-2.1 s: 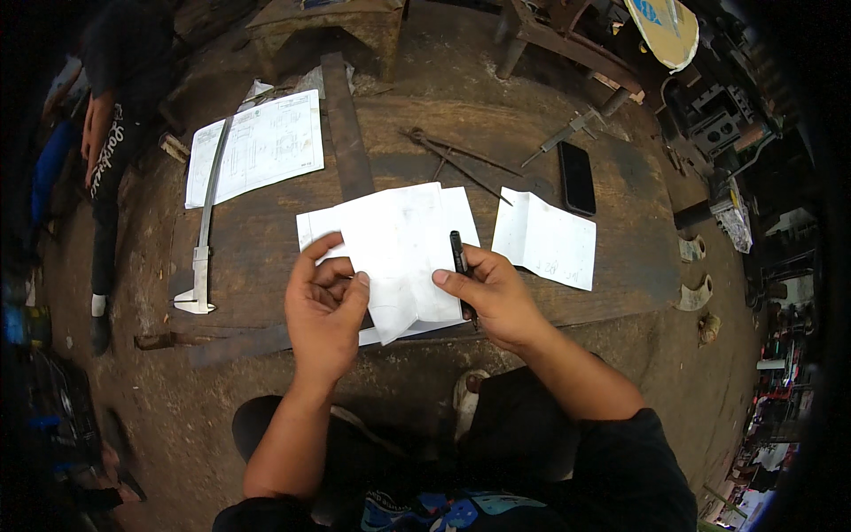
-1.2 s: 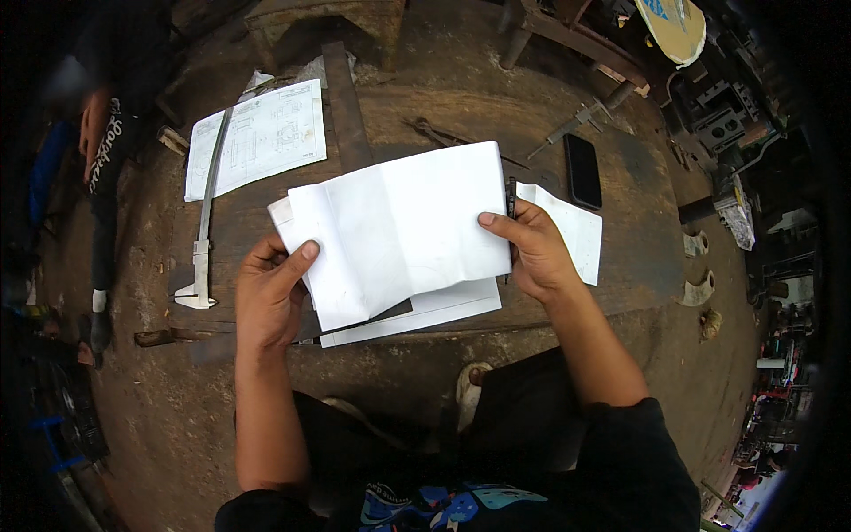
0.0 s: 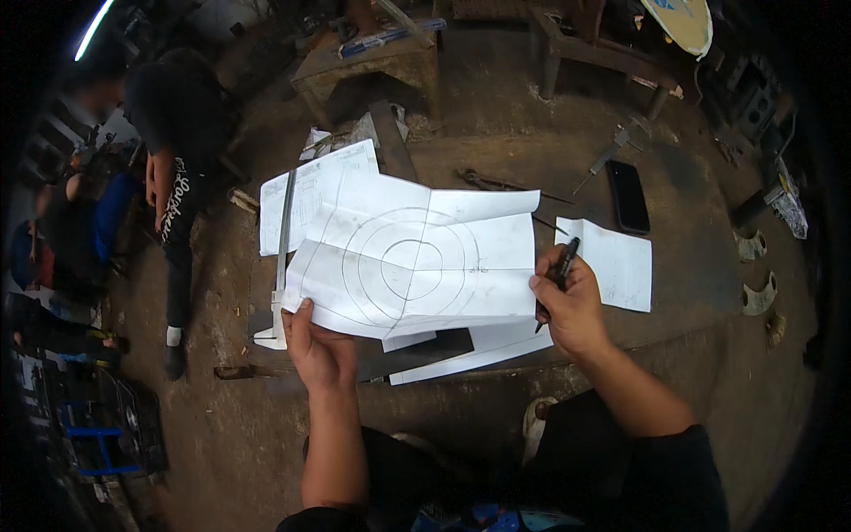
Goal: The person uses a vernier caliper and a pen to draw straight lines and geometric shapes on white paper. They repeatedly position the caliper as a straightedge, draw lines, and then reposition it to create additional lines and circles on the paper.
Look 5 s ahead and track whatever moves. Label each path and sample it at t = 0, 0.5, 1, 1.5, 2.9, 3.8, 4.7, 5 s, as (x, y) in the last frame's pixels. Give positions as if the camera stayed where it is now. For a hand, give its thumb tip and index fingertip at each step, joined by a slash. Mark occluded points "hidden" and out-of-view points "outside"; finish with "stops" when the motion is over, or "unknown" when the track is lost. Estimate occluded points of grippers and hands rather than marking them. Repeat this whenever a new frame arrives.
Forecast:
creased white paper with drawn circles: (415, 259) (441, 238) (441, 236) (439, 237) (486, 298) (448, 333) (467, 327) (467, 340)
black pen: (560, 273) (598, 249) (605, 245) (601, 243) (528, 297) (501, 314) (523, 285) (507, 302)
left hand: (308, 300)/(302, 278) (340, 311)/(326, 277) (341, 310)/(329, 279) (341, 310)/(329, 279) (481, 337)/(468, 299) (403, 318)/(412, 280) (447, 311)/(440, 287) (465, 316)/(441, 292)
right hand: (526, 278)/(537, 273) (565, 254)/(579, 246) (571, 252)/(586, 244) (569, 251)/(581, 242) (499, 290)/(502, 286) (487, 322)/(477, 303) (486, 306)/(491, 285) (470, 322)/(479, 311)

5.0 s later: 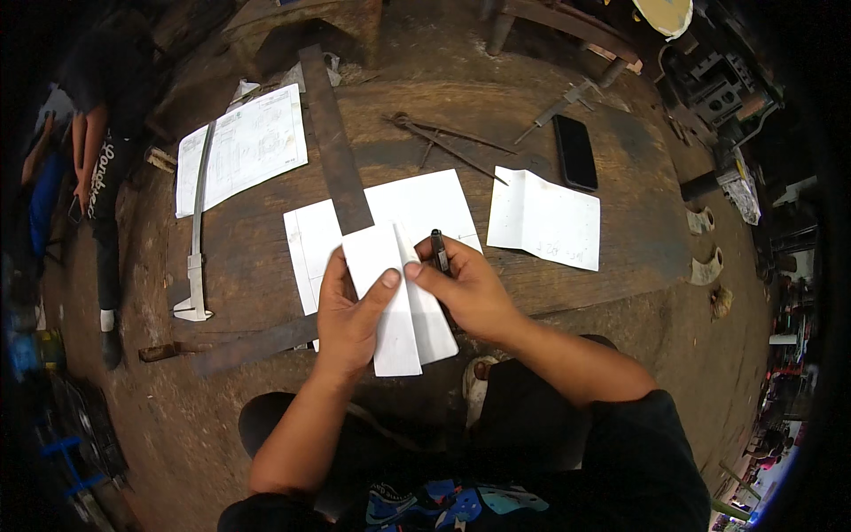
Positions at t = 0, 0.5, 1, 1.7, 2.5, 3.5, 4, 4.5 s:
creased white paper with drawn circles: (396, 299) (388, 258) (396, 238) (390, 264) (508, 165) (508, 174) stops
black pen: (440, 255) (448, 261) (451, 250) (445, 254) (529, 150) (439, 248) (424, 234) (430, 233)
dark metal L-shaped square: (344, 184) (344, 184) (344, 184) (344, 184) (344, 184) (354, 230) (360, 245) (370, 245)
left hand: (393, 272)/(365, 245) (367, 248)/(372, 239) (360, 250)/(345, 231) (381, 259)/(352, 238) (288, 240)/(279, 220) (289, 359)/(278, 326) (305, 347)/(283, 321) (301, 351)/(280, 320)
right hand: (399, 279)/(409, 266) (414, 299)/(417, 277) (426, 266)/(422, 241) (414, 275)/(409, 235) (508, 176)/(517, 146) (436, 301)/(423, 226) (423, 285)/(409, 211) (427, 281)/(419, 214)

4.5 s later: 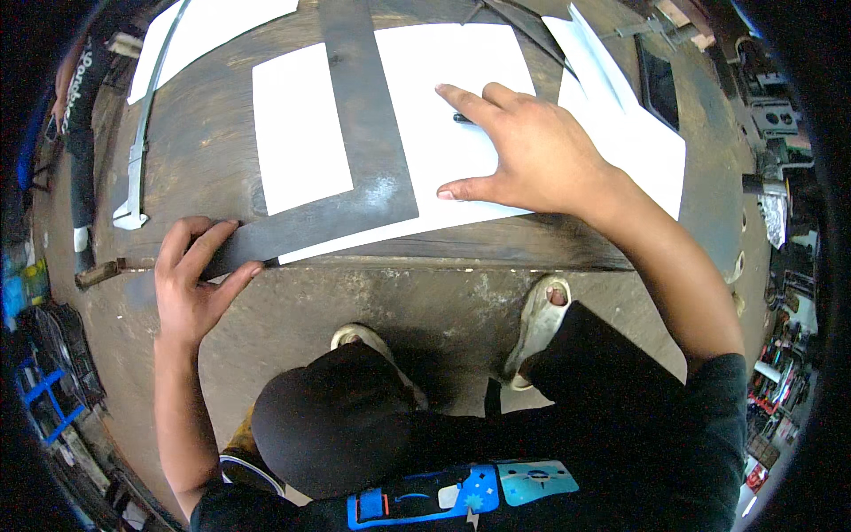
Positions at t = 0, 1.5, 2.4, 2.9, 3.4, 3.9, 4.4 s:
black pen: (464, 118) (480, 122) (486, 119) (489, 118) stops
dark metal L-shaped square: (367, 104) (374, 132) (369, 137) (370, 141) (371, 144) (372, 147) (369, 151)
left hand: (255, 270)/(229, 225) (261, 272)/(242, 222) (266, 269)/(251, 220) stops
right hand: (448, 186)/(450, 90) (474, 193)/(445, 90) (491, 190)/(445, 89) (493, 195)/(448, 93) (497, 193)/(450, 91) stops

